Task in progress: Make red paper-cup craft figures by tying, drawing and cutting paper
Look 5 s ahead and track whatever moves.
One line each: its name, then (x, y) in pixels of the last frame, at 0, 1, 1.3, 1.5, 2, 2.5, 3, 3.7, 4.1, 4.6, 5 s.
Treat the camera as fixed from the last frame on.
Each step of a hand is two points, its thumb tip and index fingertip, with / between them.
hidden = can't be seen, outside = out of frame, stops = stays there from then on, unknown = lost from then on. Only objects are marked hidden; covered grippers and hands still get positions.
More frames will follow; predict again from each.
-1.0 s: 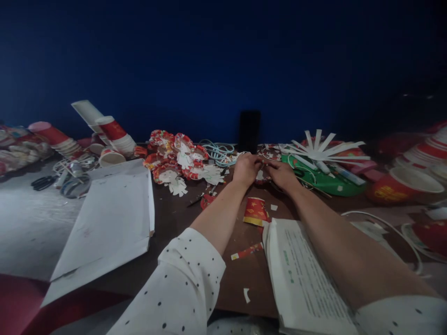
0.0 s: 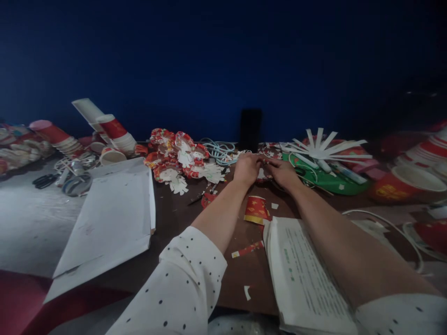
left hand: (259, 161)/(261, 161) (262, 161)/(262, 158) (264, 162)/(265, 159) (263, 162)/(264, 158) (261, 163)/(264, 158) (260, 164)/(266, 157) (263, 165)/(268, 156) (261, 162)/(261, 154) (262, 163)/(263, 156) (264, 164)/(266, 153) (262, 164)/(265, 152)
right hand: (263, 164)/(260, 164) (265, 164)/(261, 162) (265, 163)/(264, 159) (265, 164)/(265, 159) (263, 165)/(262, 157) (262, 160)/(263, 159) (265, 161)/(265, 157) (265, 159)/(265, 154) stops

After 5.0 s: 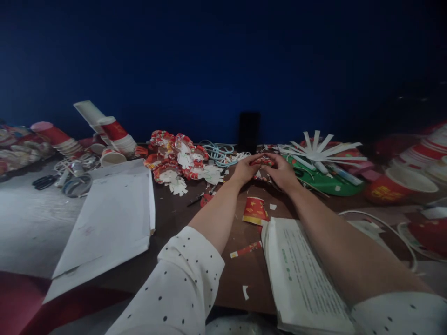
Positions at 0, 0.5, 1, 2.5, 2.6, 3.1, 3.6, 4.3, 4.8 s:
right hand: (261, 165)/(264, 153) (264, 161)/(265, 156) (263, 162)/(263, 159) (264, 163)/(263, 154) (265, 162)/(263, 155) (262, 161)/(261, 155) (264, 163)/(261, 158) (272, 159)/(275, 150) (266, 161)/(274, 148)

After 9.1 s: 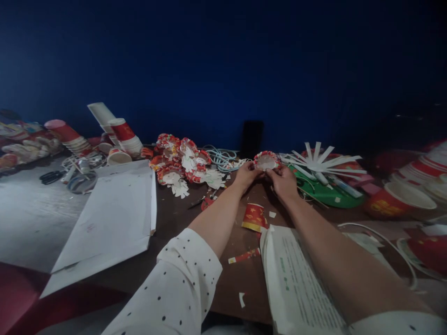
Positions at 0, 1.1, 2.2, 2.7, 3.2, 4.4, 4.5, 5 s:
red and white paper figure: (266, 162) (257, 154) (258, 180) (252, 192) (258, 192) (254, 189) stops
black pen: hidden hidden hidden hidden hidden (289, 188) (289, 188) (276, 200)
left hand: (265, 168)/(261, 164) (252, 164)/(250, 160) (251, 188)/(250, 178) (255, 195)/(256, 191) (255, 193)/(255, 187) (250, 205)/(252, 200) (250, 205)/(252, 199) (254, 210)/(255, 199)
right hand: (267, 168)/(268, 164) (274, 168)/(277, 158) (293, 160)/(291, 164) (229, 172)/(226, 174) (235, 171)/(231, 172) (268, 188)/(266, 184) (267, 188)/(265, 184) (261, 194)/(256, 188)

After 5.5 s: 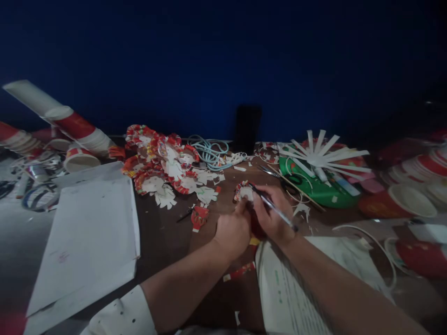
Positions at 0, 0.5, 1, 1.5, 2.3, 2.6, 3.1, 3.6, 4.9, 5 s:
black pen: (275, 208) (282, 201) (278, 201) (273, 198) (265, 199) stops
left hand: (247, 218)/(248, 206) (248, 212)/(250, 194) (247, 210)/(248, 197) stops
right hand: (257, 193)/(258, 186) (264, 193)/(265, 185) (262, 194)/(260, 188) (256, 188)/(257, 184) (250, 196)/(249, 191) stops

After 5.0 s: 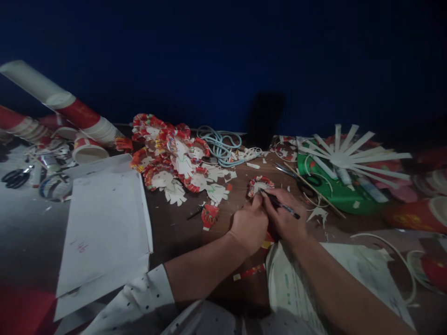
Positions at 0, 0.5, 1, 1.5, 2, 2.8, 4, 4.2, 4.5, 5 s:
black pen: (281, 205) (281, 204) (281, 203) (286, 207) (291, 207) (286, 205) stops

